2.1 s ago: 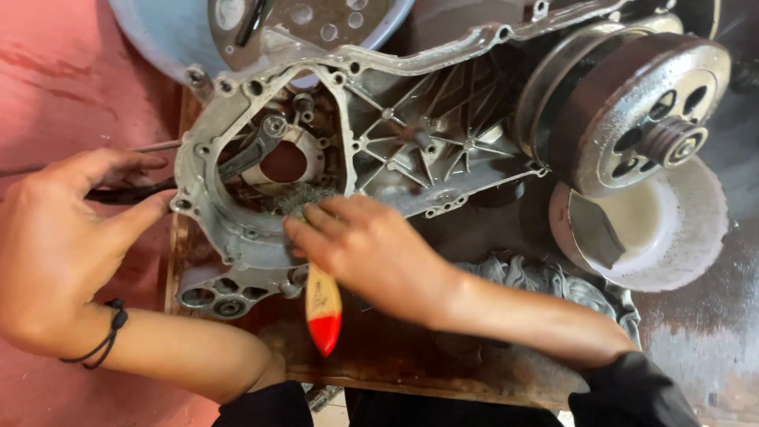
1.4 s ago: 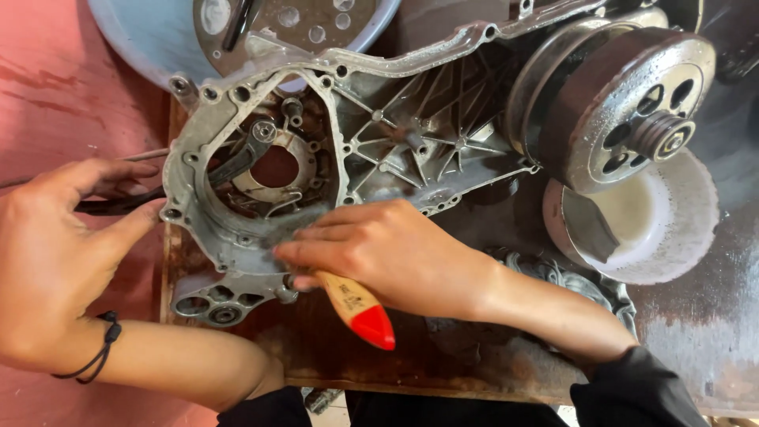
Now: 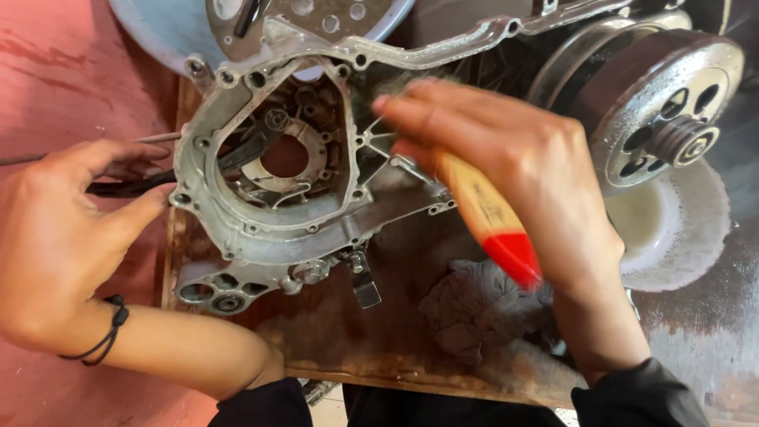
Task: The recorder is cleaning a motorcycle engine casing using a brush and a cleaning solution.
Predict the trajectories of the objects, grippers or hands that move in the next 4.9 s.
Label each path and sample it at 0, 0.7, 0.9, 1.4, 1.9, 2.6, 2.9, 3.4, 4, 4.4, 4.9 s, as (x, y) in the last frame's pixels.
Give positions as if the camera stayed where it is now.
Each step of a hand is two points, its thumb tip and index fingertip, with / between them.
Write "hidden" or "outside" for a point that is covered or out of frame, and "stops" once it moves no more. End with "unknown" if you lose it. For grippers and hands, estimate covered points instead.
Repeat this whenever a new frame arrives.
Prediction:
wooden paintbrush with red-tipped handle: (463, 184) (402, 212) (422, 189) (495, 184) (752, 97) (547, 118) (487, 124) (456, 154) (477, 166) (515, 162) (550, 141)
left hand: (172, 186)/(167, 155) (191, 257)/(191, 175) (161, 148)/(153, 116) (194, 164)/(185, 129) (216, 228)/(221, 147) (227, 254)/(206, 165) (237, 279)/(211, 160) (232, 220)/(205, 134) (213, 205)/(211, 157) (204, 167)/(188, 124) (220, 275)/(204, 154)
right hand: (401, 153)/(384, 109) (401, 178)/(334, 142) (432, 165)/(368, 121) (467, 147)/(435, 83) (661, 101)/(669, 57) (477, 77)/(478, 38) (439, 88)/(453, 41) (419, 113)/(428, 69) (422, 132)/(428, 90) (427, 119)/(437, 86) (446, 109)/(443, 68)

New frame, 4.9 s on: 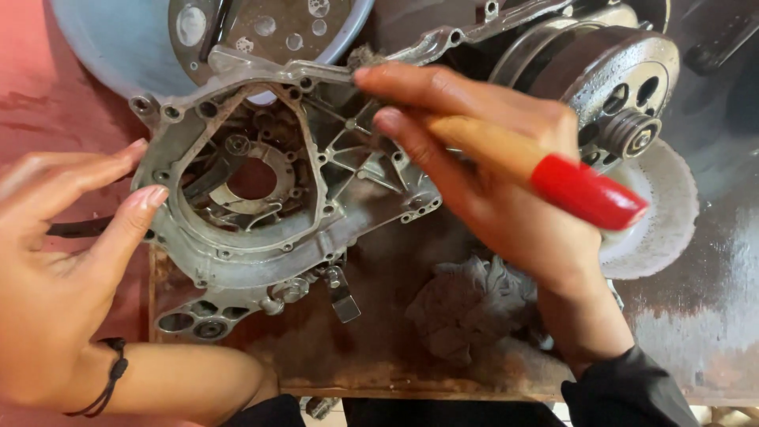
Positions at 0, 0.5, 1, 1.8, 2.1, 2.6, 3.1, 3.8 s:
wooden paintbrush with red-tipped handle: (486, 140) (429, 171) (539, 98) (570, 69) (656, 34) (385, 211) (544, 152) (481, 142)
left hand: (190, 303)/(157, 185) (185, 309)/(161, 189) (164, 212)/(160, 172) (168, 194)/(146, 146) (168, 195)/(142, 146) (171, 207)/(153, 155) (162, 197)/(139, 147) (170, 201)/(154, 147)
right hand: (385, 118)/(376, 80) (365, 134)/(356, 97) (423, 81)/(424, 49) (459, 65)/(477, 43) (591, 46)/(584, 40) (361, 165)/(341, 115) (463, 132)/(470, 70) (388, 139)/(386, 98)

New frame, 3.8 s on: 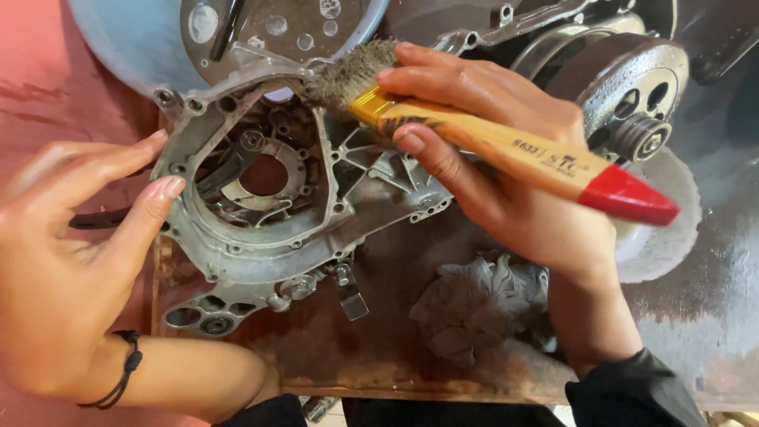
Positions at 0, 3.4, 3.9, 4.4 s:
wooden paintbrush with red-tipped handle: (492, 140) (428, 89) hidden hidden
right hand: (399, 135)/(397, 94) (409, 114)/(400, 105) unknown

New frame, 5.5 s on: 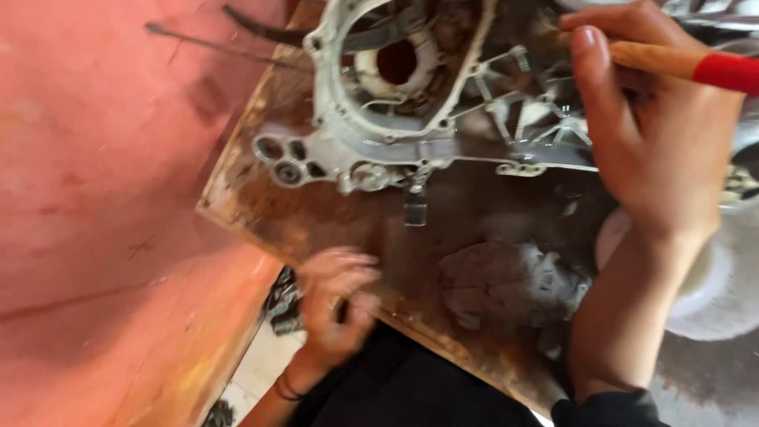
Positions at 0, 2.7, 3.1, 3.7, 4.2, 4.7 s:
wooden paintbrush with red-tipped handle: (652, 57) hidden (651, 155) (685, 132) (659, 163) (651, 147)
left hand: (373, 305)/(369, 285) outside outside (455, 34)/(461, 10) outside outside
right hand: (575, 47)/(567, 41) (533, 186)/(526, 174) (520, 136)/(511, 110) (679, 61)/(669, 32) (601, 107)/(605, 64) (596, 99)/(608, 64)

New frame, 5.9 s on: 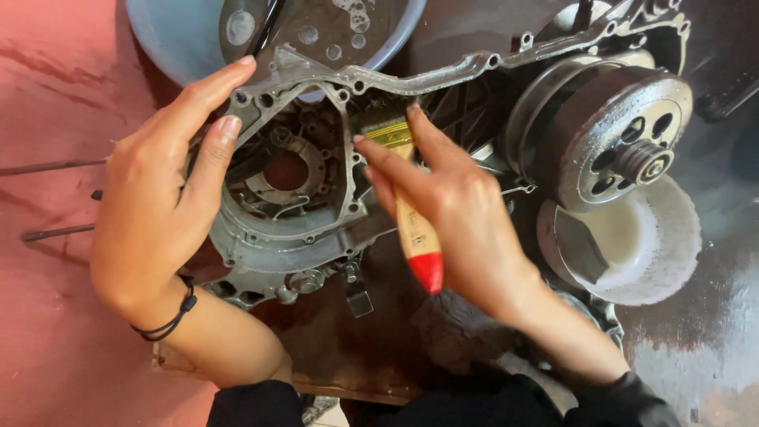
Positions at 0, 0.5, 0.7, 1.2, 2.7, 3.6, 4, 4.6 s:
wooden paintbrush with red-tipped handle: (409, 196) (444, 184) (460, 174) (411, 205) (390, 266) (393, 275) (391, 255) (390, 224)
left hand: (232, 118)/(237, 62) (233, 122)/(242, 65) (231, 123)/(239, 66) (235, 125)/(242, 64) (240, 129)/(244, 68) (241, 130)/(245, 89) (236, 139)/(241, 101) (230, 149)/(234, 140)
right hand: (388, 167)/(380, 130) (397, 170)/(385, 138) (404, 163)/(391, 134) (393, 184)/(380, 146) (361, 249)/(350, 214) (373, 259)/(353, 227) (371, 248)/(352, 223) (372, 220)/(359, 199)

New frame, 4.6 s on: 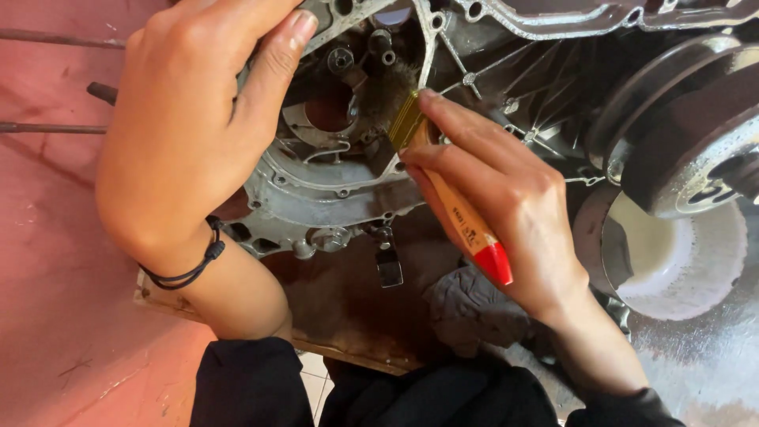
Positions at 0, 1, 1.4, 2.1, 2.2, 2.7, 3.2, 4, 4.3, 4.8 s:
wooden paintbrush with red-tipped handle: (441, 184) (421, 187) (401, 179) (402, 179) (382, 196) (374, 212) (373, 223) (357, 230) (349, 237) (392, 185)
left hand: (280, 42)/(284, 33) (277, 32)/(280, 37) (270, 39)/(276, 41) (274, 43)/(280, 41) (273, 43)/(279, 40) (275, 42)/(277, 45) (278, 47)/(278, 48) (277, 42)/(293, 16) (276, 43)/(296, 8) (275, 40)/(294, 2)
right hand: (420, 175)/(413, 146) (378, 176)/(401, 152) (379, 187)/(390, 174) (373, 206)/(380, 187) (369, 221)/(373, 202) (351, 239)/(345, 221) (355, 242)/(338, 220) (349, 249)/(316, 224) (346, 243)/(313, 225) (388, 220)/(358, 186)

